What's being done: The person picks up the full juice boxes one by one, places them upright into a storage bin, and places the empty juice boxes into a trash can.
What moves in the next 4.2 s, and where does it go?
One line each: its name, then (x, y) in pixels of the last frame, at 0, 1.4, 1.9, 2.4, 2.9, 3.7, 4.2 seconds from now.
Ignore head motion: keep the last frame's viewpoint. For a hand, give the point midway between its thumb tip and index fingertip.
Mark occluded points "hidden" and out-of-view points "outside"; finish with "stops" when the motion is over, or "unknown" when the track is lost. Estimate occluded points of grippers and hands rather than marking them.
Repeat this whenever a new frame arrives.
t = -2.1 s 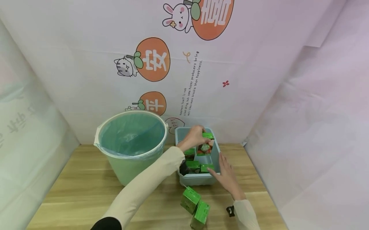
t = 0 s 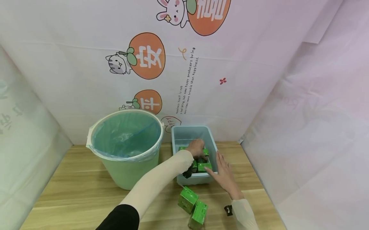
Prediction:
left hand: (207, 154) (193, 153) (143, 143) (115, 140) (111, 138) stops

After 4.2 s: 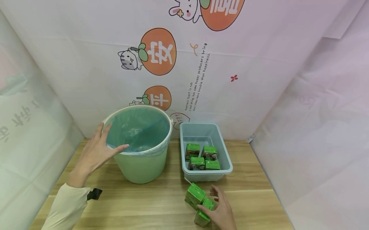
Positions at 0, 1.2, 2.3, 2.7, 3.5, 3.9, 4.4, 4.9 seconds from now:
green juice box: (205, 211) (205, 213) (199, 189) (194, 171) (172, 134) (158, 125) (145, 123) (142, 126)
right hand: (208, 195) (206, 208) (199, 180) (194, 163) (172, 126) (158, 116) (147, 114) (144, 116)

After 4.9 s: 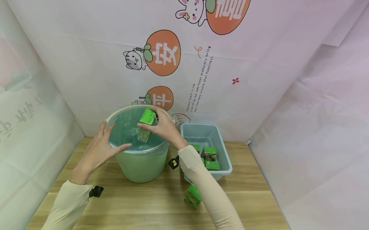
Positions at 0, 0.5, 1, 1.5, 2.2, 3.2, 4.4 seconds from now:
right hand: (148, 116) (151, 119) (161, 127) (175, 146) (185, 168) (193, 189) (196, 191)

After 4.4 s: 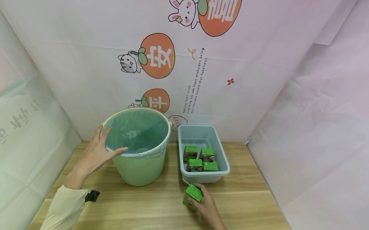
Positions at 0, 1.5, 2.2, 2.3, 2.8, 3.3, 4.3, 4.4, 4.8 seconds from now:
green juice box with straw: (193, 197) (185, 174) (177, 146) (175, 141) (166, 127) (153, 121) hidden hidden hidden
right hand: (194, 192) (186, 165) (179, 137) (177, 133) (168, 117) (154, 111) (152, 113) (153, 114) (160, 118)

